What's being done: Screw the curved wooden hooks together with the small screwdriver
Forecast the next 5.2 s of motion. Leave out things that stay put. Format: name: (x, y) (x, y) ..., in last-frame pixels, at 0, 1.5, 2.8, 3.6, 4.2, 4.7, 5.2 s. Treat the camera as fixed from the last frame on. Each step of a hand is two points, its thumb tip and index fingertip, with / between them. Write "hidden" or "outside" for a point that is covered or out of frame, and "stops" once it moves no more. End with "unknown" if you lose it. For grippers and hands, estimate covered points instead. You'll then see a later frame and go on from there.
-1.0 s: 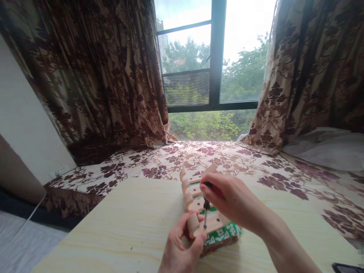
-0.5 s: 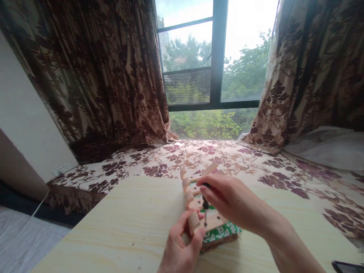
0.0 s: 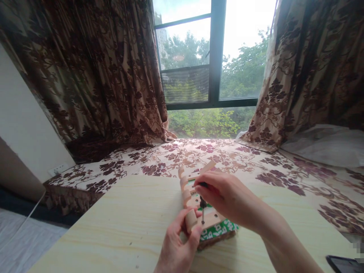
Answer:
green and white printed packet: (217, 231) (218, 230) (209, 238) stops
left hand: (203, 222)/(200, 216) (202, 221)/(201, 216) (190, 215)/(189, 207) (191, 232)/(185, 199) (191, 232)/(186, 200) (192, 229)/(186, 200) (192, 228)/(186, 200)
right hand: (199, 188)/(198, 193) (201, 184)/(204, 192) (196, 195)/(196, 201) (194, 187)/(198, 195) (197, 192)/(196, 198) (196, 192)/(200, 201) (196, 190)/(200, 199)

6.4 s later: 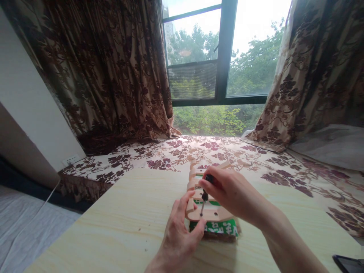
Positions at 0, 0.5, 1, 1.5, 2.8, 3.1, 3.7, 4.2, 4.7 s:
right hand: (202, 183)/(207, 189) (202, 181)/(209, 190) (202, 183)/(207, 188) (203, 187)/(205, 191) (204, 186)/(206, 191) (204, 190)/(203, 194) (202, 187)/(205, 193) stops

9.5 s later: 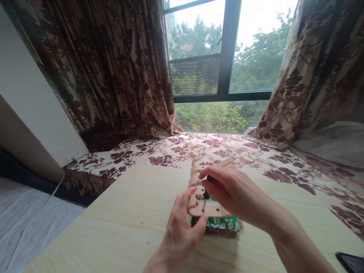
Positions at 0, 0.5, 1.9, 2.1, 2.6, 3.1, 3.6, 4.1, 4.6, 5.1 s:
right hand: (205, 182)/(205, 187) (206, 185)/(204, 189) (202, 181)/(207, 188) (202, 184)/(205, 188) (205, 180)/(204, 182) (203, 186)/(208, 193) (203, 183)/(208, 188) (204, 184)/(211, 191) (203, 182)/(208, 186) (203, 183)/(210, 188)

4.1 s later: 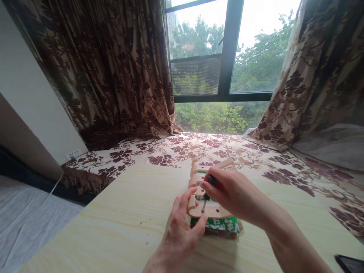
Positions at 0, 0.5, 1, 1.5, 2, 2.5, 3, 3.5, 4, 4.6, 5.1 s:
right hand: (204, 185)/(211, 191) (203, 183)/(208, 186) (204, 183)/(210, 188) (203, 183)/(208, 185) (204, 183)/(210, 187) (205, 188)/(206, 190) (204, 185)/(205, 187) (203, 183)/(203, 184) (194, 178)/(202, 186) (200, 176)/(198, 181) (204, 178)/(206, 190)

